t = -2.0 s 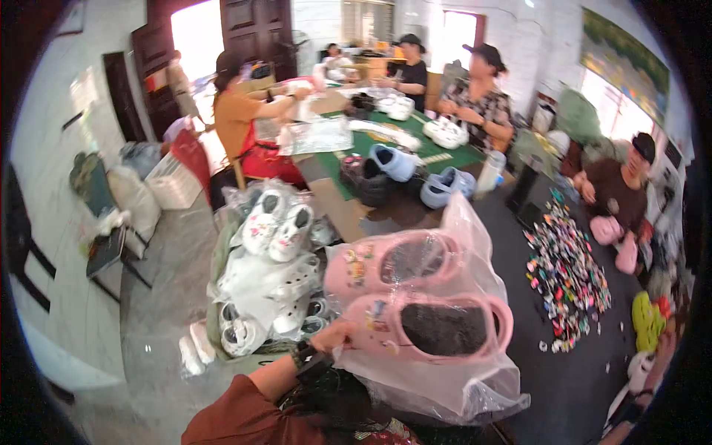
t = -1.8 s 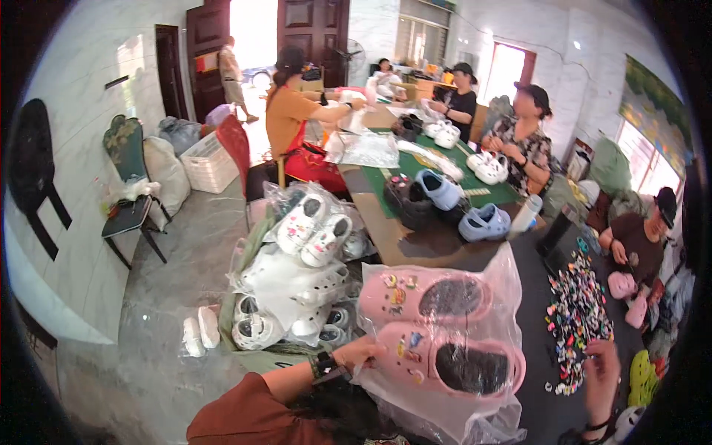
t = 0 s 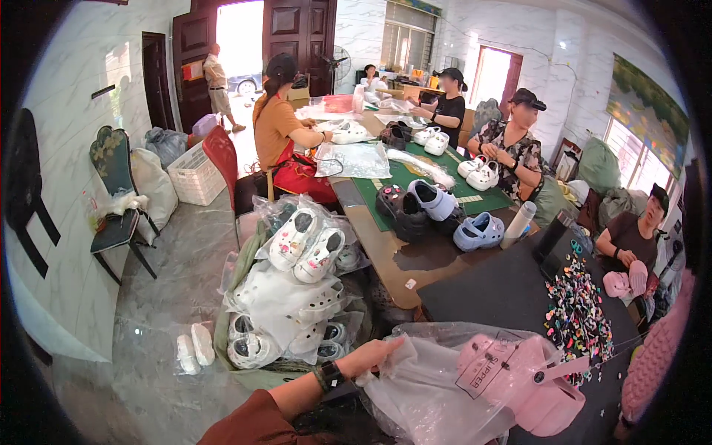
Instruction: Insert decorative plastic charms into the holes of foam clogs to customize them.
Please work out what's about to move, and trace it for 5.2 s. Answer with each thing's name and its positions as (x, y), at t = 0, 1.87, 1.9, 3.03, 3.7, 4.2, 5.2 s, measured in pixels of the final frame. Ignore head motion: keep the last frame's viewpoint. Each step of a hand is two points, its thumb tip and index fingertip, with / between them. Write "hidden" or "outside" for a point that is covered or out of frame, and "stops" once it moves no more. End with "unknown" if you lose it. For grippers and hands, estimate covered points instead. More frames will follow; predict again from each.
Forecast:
pink clog with blue and pink charms: (534, 395) (561, 302) (557, 299) (506, 311) stops
pink clog with burger charm: (506, 362) (527, 357) stops
clear plastic slipper bag: (456, 380) (402, 360) (403, 360) (388, 363) (432, 301) (402, 304) (334, 225)
left hand: (401, 336)/(397, 361) (333, 308)/(330, 320) (334, 308)/(330, 320) (330, 334)/(333, 316) (299, 305)/(315, 303) (376, 374)/(386, 358) (341, 286)/(339, 258)
right hand: (650, 365)/(653, 343) (578, 321)/(566, 319) (574, 315)/(561, 313) (423, 404)/(406, 381) (495, 340)/(500, 317) (397, 411)/(391, 392) (505, 423)/(512, 412)

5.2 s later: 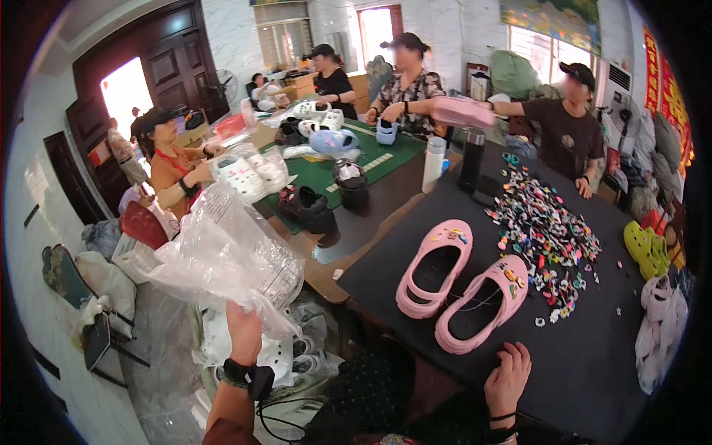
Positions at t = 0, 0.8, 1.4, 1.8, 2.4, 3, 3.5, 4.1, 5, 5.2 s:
clear plastic slipper bag: (228, 256) (225, 272) (227, 263) (245, 211) (309, 118) (284, 167) stops
bagged pair of white clogs: (251, 175) (251, 175) (251, 175) (251, 175) (251, 175) (251, 175) (251, 175) (225, 219) (222, 171) (281, 195)
left hand: (260, 309)/(247, 283) (250, 329)/(234, 302) (255, 325)/(242, 298) (267, 279)/(259, 265) (292, 168)/(293, 141) (279, 199)/(262, 173) (244, 240)/(230, 221) (237, 252)/(218, 220) (215, 260)/(184, 238) (232, 266)/(198, 247)

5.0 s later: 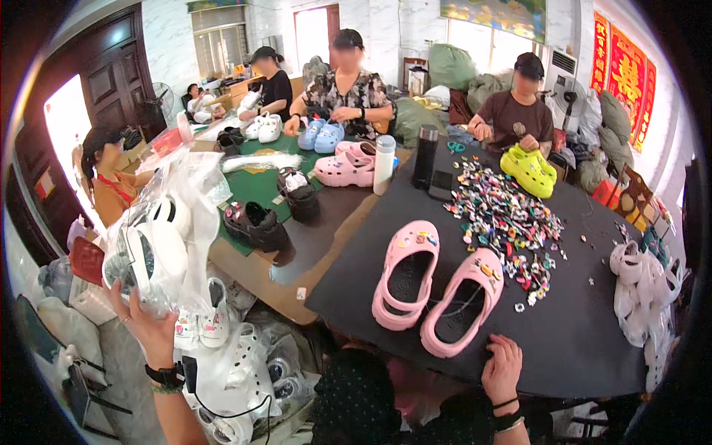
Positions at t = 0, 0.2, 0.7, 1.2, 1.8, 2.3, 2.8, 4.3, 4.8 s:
bagged pair of white clogs: (165, 239) (245, 267) (487, 306) (537, 338) (542, 346) (554, 344) (568, 349) (647, 199) (661, 246)
left hand: (171, 303)/(134, 285) (193, 313)/(152, 301) (419, 370)/(448, 363) (503, 393)/(525, 402) (485, 384)/(512, 393) (454, 373)/(473, 367) (443, 354)/(460, 348) (433, 352)/(432, 317) (448, 347)/(445, 314)
right hand: (496, 361)/(494, 352) (493, 358)/(493, 348) (589, 349)/(564, 314) (593, 369)/(572, 350) (569, 383)/(570, 372) (599, 350)/(598, 341) (609, 343)/(611, 337) (659, 223)/(661, 224) (652, 263)/(661, 264)

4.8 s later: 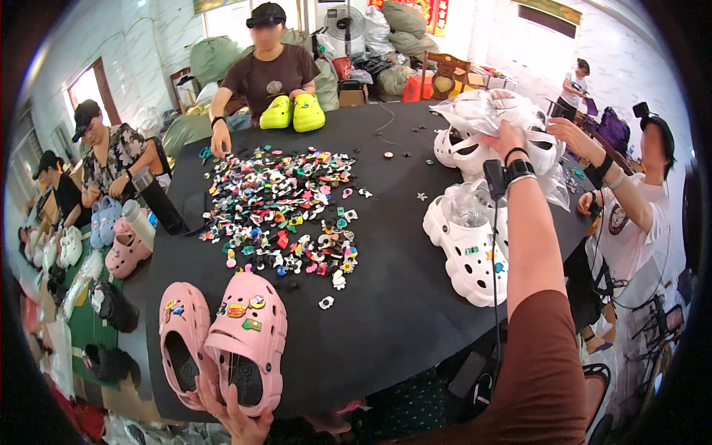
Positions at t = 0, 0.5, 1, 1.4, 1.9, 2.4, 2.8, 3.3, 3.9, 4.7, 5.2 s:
pink clog with blue and pink charms: (185, 339) (183, 341) (159, 346) (146, 373) (144, 352) (173, 314) (172, 324) stops
pink clog with burger charm: (247, 339) (249, 342) (223, 355) (219, 357) (220, 356) (215, 364) (202, 379) (204, 377) (206, 374) (206, 382) (204, 381)
bagged pair of white clogs: (489, 113) (482, 117) (465, 141) stops
left hand: (263, 406)/(223, 387) (277, 407)/(237, 378) (221, 422)/(202, 396) (151, 414)/(146, 396) (150, 378)/(144, 370) (156, 356)/(152, 329) (166, 383)/(151, 370) (190, 371)/(184, 362) (202, 353)/(213, 347) (205, 369)/(212, 357) (207, 369)/(214, 355)
right hand: (486, 135)/(499, 130) (501, 126)/(493, 129) (395, 269)/(392, 269) (335, 310)/(336, 306) (277, 343)/(260, 286) (270, 362)/(251, 304) (253, 374)/(235, 316) (251, 377)/(232, 320) (256, 374)/(235, 315) (298, 275)/(299, 263) (298, 261)/(303, 253)

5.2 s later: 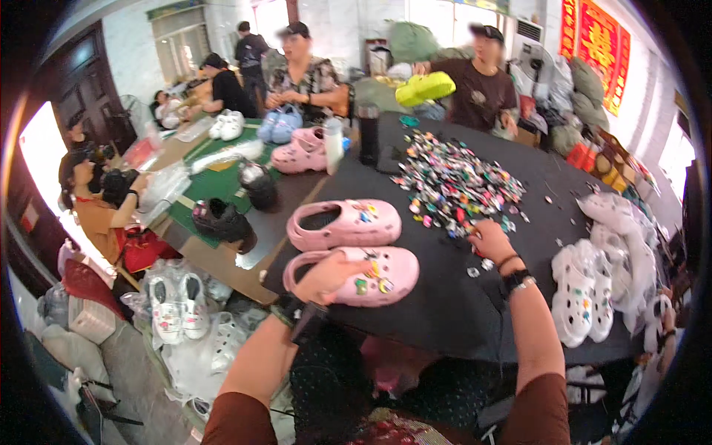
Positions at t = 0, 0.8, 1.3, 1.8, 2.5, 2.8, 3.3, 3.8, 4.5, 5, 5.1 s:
pink clog with burger charm: (354, 276) (350, 276) (342, 285) (346, 284) (346, 282) (348, 278) (357, 281) stops
small plastic shoe charm: (471, 231) (392, 264) (380, 271) (380, 271) (380, 266) (382, 261) (384, 273) stops
small plastic shoe charm: hidden hidden hidden hidden hidden hidden hidden hidden (433, 220) (397, 208) (383, 214)
left hand: (369, 268)/(376, 263) (371, 265)/(378, 268) (374, 270)/(381, 268) (372, 278)/(381, 268) (368, 278)/(378, 264) (369, 271)/(374, 265) (340, 230)/(329, 229) (336, 208)/(327, 230) (356, 230)/(361, 225) stops
right hand: (466, 239)/(472, 235) (403, 267)/(398, 258) (388, 271)/(387, 269) (392, 276)/(389, 271) (385, 274)/(376, 242) (387, 270)/(382, 244) (425, 260)/(427, 252) (425, 228)/(426, 218) (435, 222)/(435, 219) (401, 206)/(401, 201) (387, 212)/(385, 206)

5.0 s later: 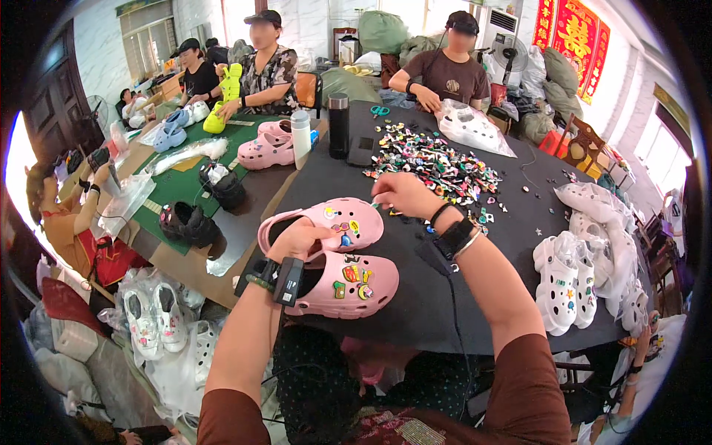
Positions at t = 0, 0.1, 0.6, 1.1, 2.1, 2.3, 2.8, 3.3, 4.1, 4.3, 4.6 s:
pink clog with blue and pink charms: (325, 227) (324, 227) (324, 226) (326, 227) (321, 224) (311, 225) (312, 228) (307, 226) (191, 147) (202, 155) (196, 163)
pink clog with burger charm: (337, 285) (337, 285) (337, 285) (337, 285) (337, 285) (337, 285) (331, 286) (322, 267) (224, 142) (232, 154) (234, 156)
small plastic shoe charm: (365, 275) (365, 275) (365, 275) (365, 275) (365, 275) (365, 275) (367, 273) (360, 246) hidden hidden hidden
small plastic shoe charm: (375, 201) (360, 208) (351, 215) (356, 219) (347, 214) (333, 209) (337, 207) hidden hidden hidden hidden
left hand: (334, 231)/(341, 222) (333, 232)/(340, 223) (336, 235)/(342, 227) (341, 236)/(347, 232) (324, 208)/(323, 227) (306, 247)/(297, 230) (296, 276)/(285, 249) (294, 254)/(280, 253) (204, 147)/(196, 153) (214, 151)/(207, 148) (214, 153)/(205, 157)
right hand: (379, 200)/(379, 194) (365, 207)/(362, 200) (356, 219)/(352, 212) (358, 224)/(349, 192) (438, 292)/(441, 280) (431, 294)/(434, 282) (438, 294)/(441, 284) (439, 297)/(442, 287) (447, 295)/(441, 288) (456, 299)/(449, 294) (462, 304)/(456, 298)

